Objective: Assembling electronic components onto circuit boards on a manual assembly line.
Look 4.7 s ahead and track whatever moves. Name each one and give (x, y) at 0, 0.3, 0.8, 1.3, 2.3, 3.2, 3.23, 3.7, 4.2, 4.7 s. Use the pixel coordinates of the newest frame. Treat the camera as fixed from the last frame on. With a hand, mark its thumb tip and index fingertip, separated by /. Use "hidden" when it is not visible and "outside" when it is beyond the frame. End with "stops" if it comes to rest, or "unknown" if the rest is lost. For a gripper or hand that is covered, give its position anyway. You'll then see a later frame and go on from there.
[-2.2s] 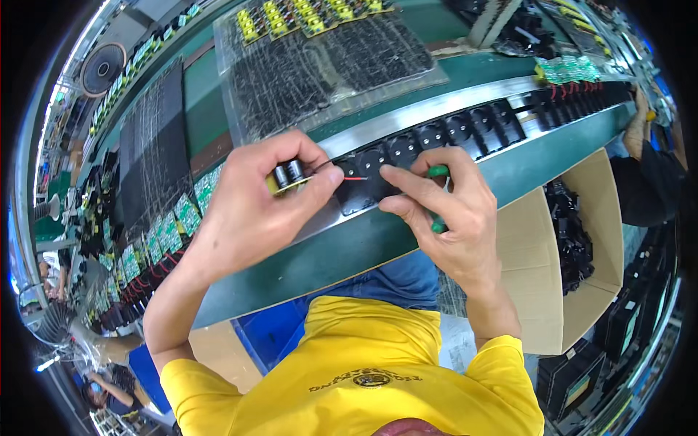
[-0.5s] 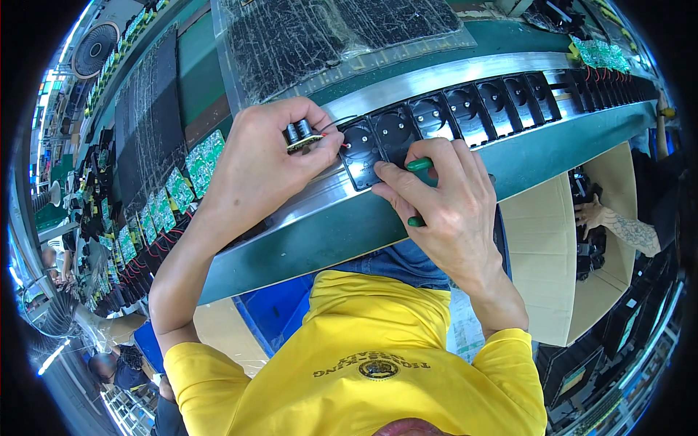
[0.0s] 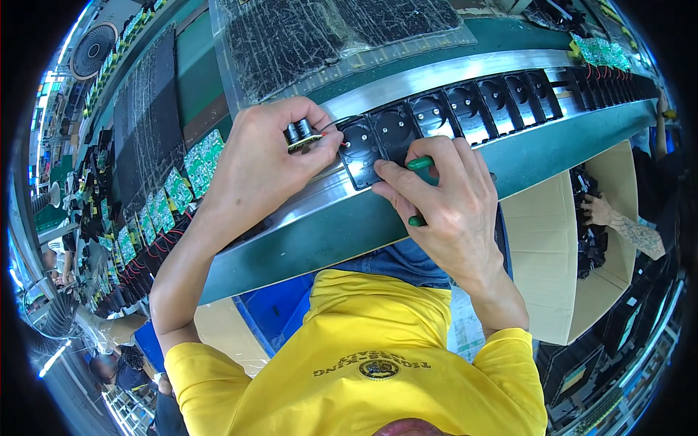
green-handled cutters: hidden hidden (418, 190) (431, 186) hidden (419, 185) (418, 186) (420, 185) (411, 115) (369, 114)
circuit board with wire leads: (301, 135) (300, 136) (299, 136) (288, 154) (312, 153) (322, 141) (322, 142) (343, 146) (339, 150) hidden
left hand: (331, 142)/(324, 139) (329, 142)/(322, 139) (328, 142)/(320, 138) (324, 151)/(329, 142) (320, 146)/(327, 144) (341, 137)/(341, 133) (341, 137)/(341, 133) (354, 134)/(351, 134) (348, 141)/(343, 142) (344, 146)/(339, 144)

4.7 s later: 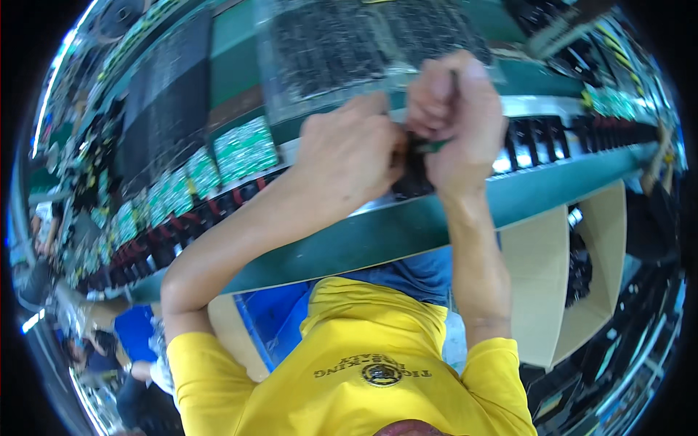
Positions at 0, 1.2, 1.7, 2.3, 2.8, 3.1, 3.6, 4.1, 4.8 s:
green-handled cutters: (434, 136) (574, 153) (575, 183) (492, 149) (518, 222) (546, 234) (569, 245) (454, 201) (458, 200)
black plastic housing: (412, 172) (325, 196) (321, 191) (321, 191) hidden hidden hidden hidden hidden
circuit board with wire leads: hidden hidden outside (418, 117) (442, 166) (461, 217) (447, 220) (366, 138) (364, 138)
left hand: (386, 159)/(381, 156) (308, 166)/(326, 142) outside (391, 130)/(442, 56) (425, 215)/(532, 107) (450, 211)/(539, 124) (487, 230)/(485, 224) (390, 149)/(384, 144) (388, 148)/(383, 144)
right hand: (464, 65)/(426, 88) (550, 141)/(557, 142) (544, 159)/(556, 150) (451, 169)/(459, 112) (438, 226)/(442, 186) (451, 233)/(477, 209) (459, 240)/(506, 206) (425, 193)/(432, 175) (426, 193)/(434, 176)

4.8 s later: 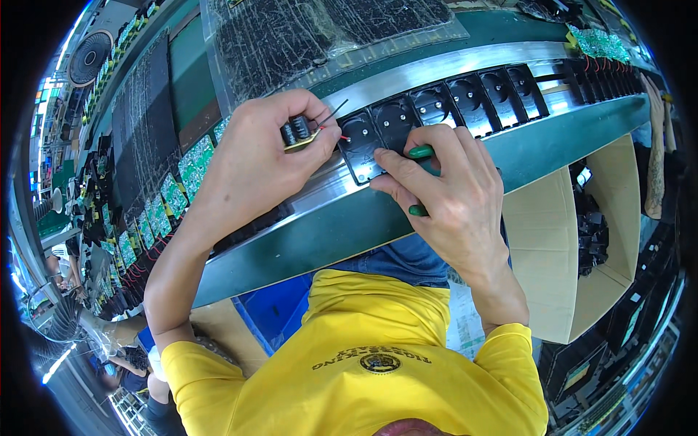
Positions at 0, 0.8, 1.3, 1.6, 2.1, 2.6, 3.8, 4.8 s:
green-handled cutters: (420, 178) (420, 177) (429, 110) (368, 89) (415, 117) (427, 177) hidden (389, 91)
circuit board with wire leads: (298, 133) (301, 133) (306, 154) (309, 154) (313, 151) (317, 138) (329, 139) (338, 145)
left hand: (325, 137)/(320, 133) (328, 135)/(322, 133) (319, 144)/(329, 136) (324, 143)/(333, 138) (327, 143)/(329, 132) (341, 130)/(336, 133) (344, 130)/(339, 129) (348, 139)/(344, 138)
right hand: (382, 176)/(385, 156) (381, 175)/(387, 157) (490, 42)/(381, 29) (403, 16)/(346, 39) (405, 69)/(363, 41) (393, 174)/(392, 156) unknown

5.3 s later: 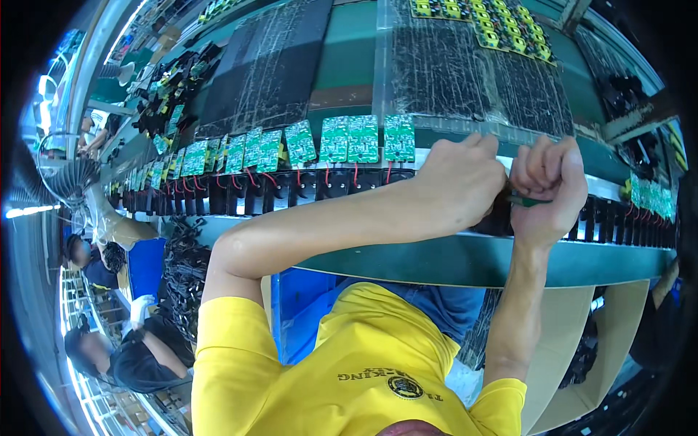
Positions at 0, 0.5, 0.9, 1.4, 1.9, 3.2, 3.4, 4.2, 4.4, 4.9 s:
green-handled cutters: (526, 196) (510, 242) (530, 276) (506, 283) (522, 312) (537, 318) (549, 314) (512, 330) (512, 324) (504, 324)
circuit board with wire leads: (487, 166) (502, 143) (442, 140) (423, 138) stops
black plastic housing: (496, 216) (496, 216) (434, 205) (430, 198) stops
bunch of green boards wired to black housings: hidden hidden hidden hidden (654, 211) (627, 212) (647, 225) (243, 164) (245, 162) (246, 154)
left hand: (478, 191)/(476, 188) (483, 166)/(487, 156) (436, 180)/(450, 173) (521, 289)/(530, 222) (521, 314)/(554, 294) (529, 314)/(558, 293) (540, 317)/(564, 296) (494, 331)/(513, 319) (496, 323)/(516, 308) (487, 326)/(488, 323)
right hand: (562, 142)/(537, 157) (482, 230)/(490, 217) (480, 258)/(504, 223) (602, 321)/(614, 181) (631, 184)/(627, 176) (613, 220)/(621, 175) (642, 229)/(655, 188) (237, 161)/(243, 120) (234, 163)/(244, 123) (232, 155)/(237, 115)

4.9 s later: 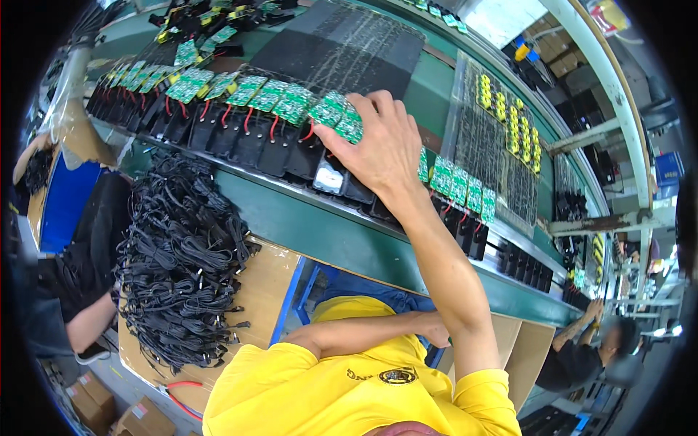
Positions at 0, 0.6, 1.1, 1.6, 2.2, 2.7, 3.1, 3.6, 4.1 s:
green-handled cutters: (467, 341) (476, 334) (546, 345) hidden hidden hidden hidden hidden hidden
bunch of green boards wired to black housings: (336, 136) (394, 158) hidden hidden hidden hidden hidden hidden hidden
group of green boards wired to black housings: (578, 279) (578, 279) (578, 279) (571, 281) (566, 286) (549, 271) (552, 265) stops
panel of yellow-component circuit boards: (493, 98) (493, 98) (493, 98) (493, 98) (493, 98) (493, 98) (493, 98) (477, 106) (469, 153)
left hand: (446, 345)/(446, 343) (470, 342)/(491, 326) (507, 291)/(531, 270) (477, 250)/(495, 220) (461, 241)/(485, 201) (397, 206)/(432, 167) (484, 117)/(491, 101) (495, 109)/(487, 96) (487, 153)/(482, 136)
right hand: (324, 128)/(356, 96) (558, 340)/(572, 266) (554, 340)/(560, 330) (578, 294)/(577, 293) (569, 300)/(574, 294) (552, 293)/(561, 284) (555, 296)/(568, 290) (511, 210)/(526, 193) (498, 203)/(513, 190)

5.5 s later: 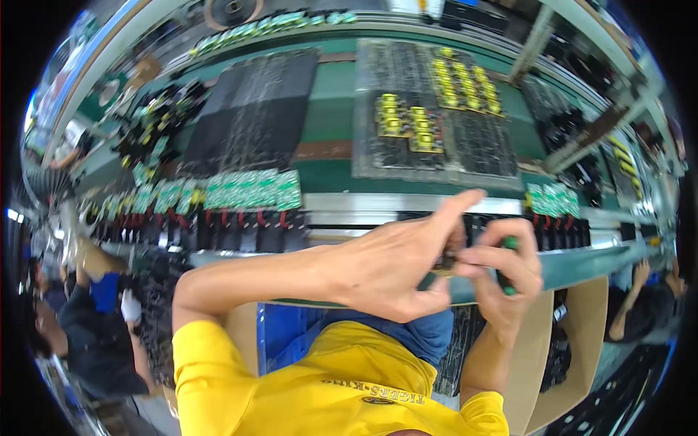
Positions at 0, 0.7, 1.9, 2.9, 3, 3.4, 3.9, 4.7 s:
green-handled cutters: (508, 265) (454, 266) (438, 265) (465, 225) (452, 215) (439, 208) (479, 263) hidden
circuit board with wire leads: (445, 262) (373, 209) (377, 203) (370, 222) (370, 224) (376, 224) (388, 222) (386, 219)
left hand: (432, 280)/(467, 199) (390, 224)/(385, 220) (391, 216)/(386, 211) (381, 220)/(389, 221) (382, 221)/(389, 222) (384, 220)/(393, 220) (393, 224)/(397, 220) (396, 219)/(398, 216)
right hand: (452, 268)/(457, 254) (419, 262)/(430, 242) (414, 256)/(423, 244) (494, 191)/(458, 183) (485, 174)/(451, 176) (471, 170)/(441, 178) (454, 235)/(455, 206) unknown

